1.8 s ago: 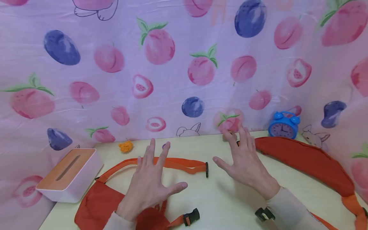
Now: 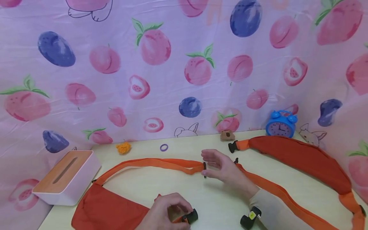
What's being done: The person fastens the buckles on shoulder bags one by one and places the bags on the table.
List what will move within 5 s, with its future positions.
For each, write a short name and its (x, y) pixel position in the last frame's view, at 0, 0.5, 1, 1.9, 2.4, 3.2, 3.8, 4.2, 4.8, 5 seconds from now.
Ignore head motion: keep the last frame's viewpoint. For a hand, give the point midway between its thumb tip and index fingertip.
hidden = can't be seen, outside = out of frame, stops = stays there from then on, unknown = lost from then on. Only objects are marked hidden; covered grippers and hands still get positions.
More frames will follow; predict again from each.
orange shoulder bag: (109, 207) (109, 207) (109, 208) (109, 208) (108, 207) (108, 208) (112, 207) (118, 205) stops
left hand: (191, 207) (190, 207) (190, 207) (190, 206) (189, 202) (186, 196) (183, 181) (187, 173) (186, 169) (186, 169)

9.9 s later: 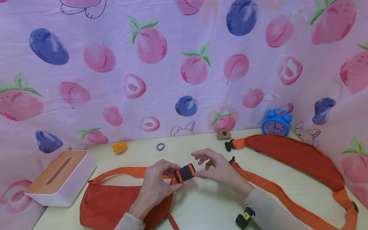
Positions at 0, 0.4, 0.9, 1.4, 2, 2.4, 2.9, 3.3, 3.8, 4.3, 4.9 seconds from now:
left hand: (182, 172) (183, 170) (184, 163) (195, 157) (216, 153) (228, 154) (233, 159) (233, 163) (226, 163) (223, 166) (224, 169)
right hand: (192, 160) (196, 153) (207, 139) (220, 127) (235, 121) (236, 125) (232, 134) (230, 138) (231, 142) (235, 139) (236, 140)

